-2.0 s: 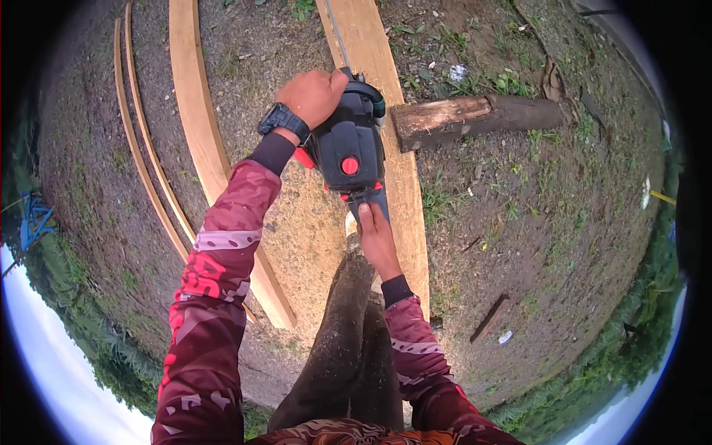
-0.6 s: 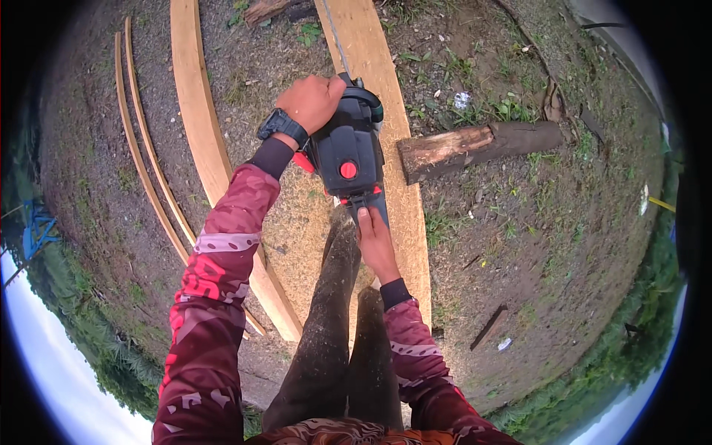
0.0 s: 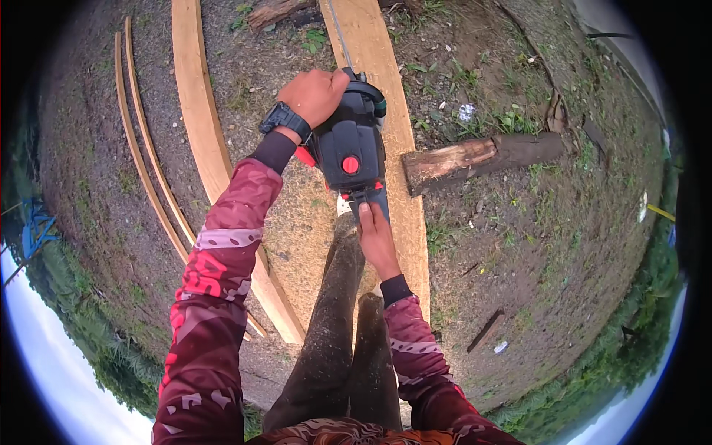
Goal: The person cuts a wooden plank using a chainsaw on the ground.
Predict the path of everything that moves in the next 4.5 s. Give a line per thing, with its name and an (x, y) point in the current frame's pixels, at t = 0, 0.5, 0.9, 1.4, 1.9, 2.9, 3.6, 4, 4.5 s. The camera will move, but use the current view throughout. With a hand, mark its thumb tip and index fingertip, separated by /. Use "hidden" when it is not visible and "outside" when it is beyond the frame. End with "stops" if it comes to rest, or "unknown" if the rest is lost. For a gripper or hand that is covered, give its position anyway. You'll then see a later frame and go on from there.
black and red chainsaw: (349, 137) (343, 117) (337, 92) (340, 99) (345, 125) (344, 127) (361, 196) (366, 221) (377, 261)
left hand: (341, 72)/(327, 89) (337, 50)/(323, 67) (328, 29)/(319, 42) (328, 35)/(322, 49) (332, 60)/(323, 74) (333, 59)/(322, 76) (351, 132)/(340, 141) (359, 167)/(349, 172) (372, 214)/(360, 219)
right hand: (364, 205)/(361, 208) (359, 186)/(356, 192) (355, 162)/(350, 173) (358, 174)/(354, 182) (363, 198)/(360, 206) (362, 201)/(359, 206) (376, 260)/(374, 259) (380, 280)/(377, 277) (386, 308)/(383, 304)

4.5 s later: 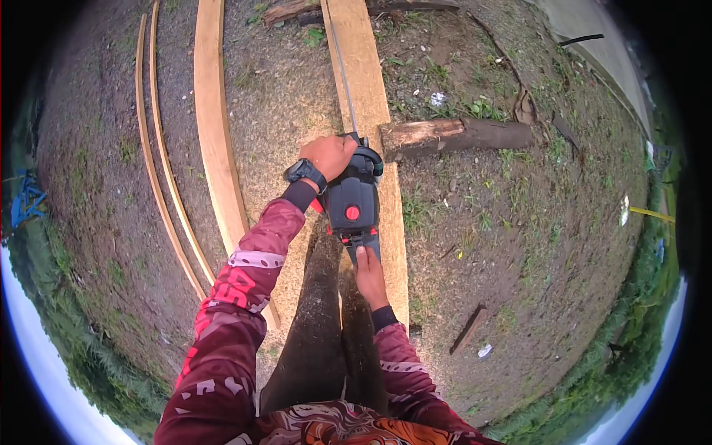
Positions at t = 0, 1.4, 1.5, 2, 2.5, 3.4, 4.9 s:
black and red chainsaw: (353, 189) (350, 167) (351, 176) (356, 213) (366, 243) (349, 184) (368, 269)
left hand: (349, 135)/(340, 148) (349, 116)/(338, 126) (350, 127)/(340, 135) (357, 169)/(347, 174) (365, 204)/(355, 207) (350, 137)/(341, 139) (369, 233)/(357, 232)
right hand: (361, 245)/(359, 249) (359, 225)/(356, 230) (361, 233)/(358, 236) (367, 265)/(363, 266) (373, 290)/(370, 292) (363, 242)/(360, 246) (375, 312)/(372, 310)

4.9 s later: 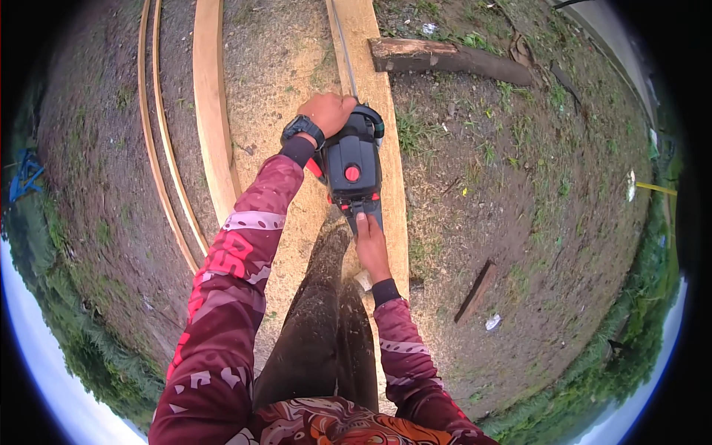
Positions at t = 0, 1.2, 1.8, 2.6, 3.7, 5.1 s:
black and red chainsaw: (352, 150) (353, 160) (353, 166) (364, 231) (368, 256) (375, 289)
left hand: (350, 97)/(338, 107) (352, 106)/(342, 117) (355, 112)/(342, 122) (365, 186)/(352, 190) (373, 219)/(361, 220) (377, 259)/(366, 253)
right hand: (361, 213)/(359, 218) (363, 221)/(360, 225) (365, 226)/(360, 230) (373, 281)/(369, 281) (376, 300)/(372, 297) (382, 328)/(378, 324)

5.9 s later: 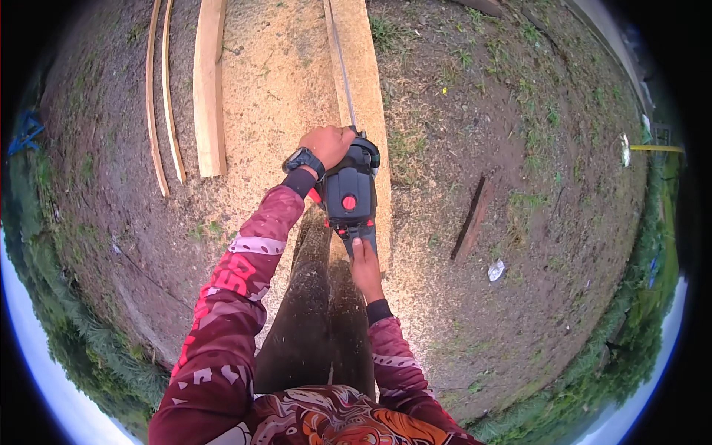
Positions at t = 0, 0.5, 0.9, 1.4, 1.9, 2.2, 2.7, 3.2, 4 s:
black and red chainsaw: (349, 178) (341, 111) (346, 114) (350, 177) (355, 217) (360, 242) (358, 229) (349, 179) (360, 258)
left hand: (351, 128)/(340, 138) (342, 66)/(333, 75) (343, 67)/(335, 76) (350, 128)/(340, 136) (356, 172)/(344, 177) (360, 199)/(349, 203) (360, 187)/(348, 191) (350, 133)/(341, 137) (362, 221)/(352, 220)
right hand: (359, 236)/(356, 239) (349, 172)/(347, 181) (352, 173)/(348, 184) (358, 237)/(355, 240) (364, 271)/(362, 271) (366, 290)/(363, 288) (364, 282)/(360, 281) (360, 241)/(357, 243) (366, 303)/(363, 302)

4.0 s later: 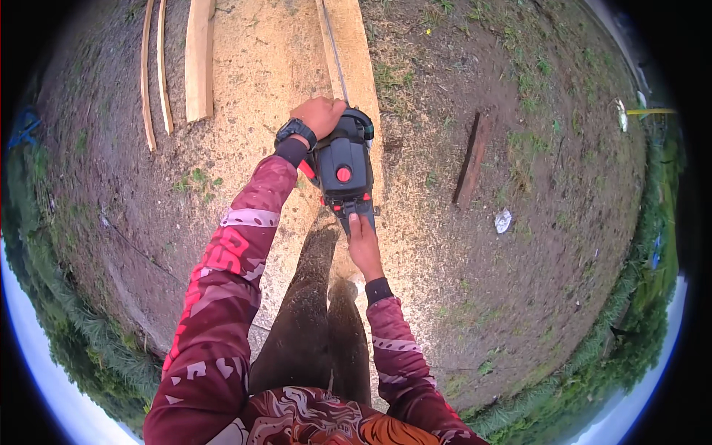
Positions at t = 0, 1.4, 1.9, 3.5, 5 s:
black and red chainsaw: (344, 152) (344, 139) (349, 169) (369, 253) (370, 299)
left hand: (343, 101)/(333, 111) (343, 88)/(335, 95) (346, 116)/(336, 126) (370, 212)/(358, 213) (369, 268)/(359, 267)
right hand: (355, 213)/(353, 219) (356, 200)/(352, 207) (360, 231)/(357, 234) (376, 300)/(373, 299) (376, 336)/(373, 332)

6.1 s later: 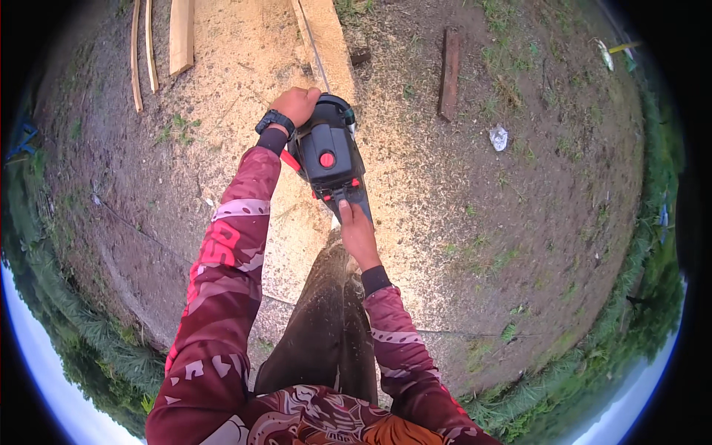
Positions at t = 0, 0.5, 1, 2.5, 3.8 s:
black and red chainsaw: (326, 139) (339, 188) (352, 244) (346, 242) (339, 243)
left hand: (310, 97)/(306, 97) (326, 136)/(319, 143) (343, 197)/(334, 202) (335, 187)/(327, 189) (327, 184)/(321, 186)
right hand: (345, 201)/(346, 205) (355, 247)/(355, 247) (367, 296)/(367, 293) (365, 308)/(366, 310) (361, 319)/(365, 322)

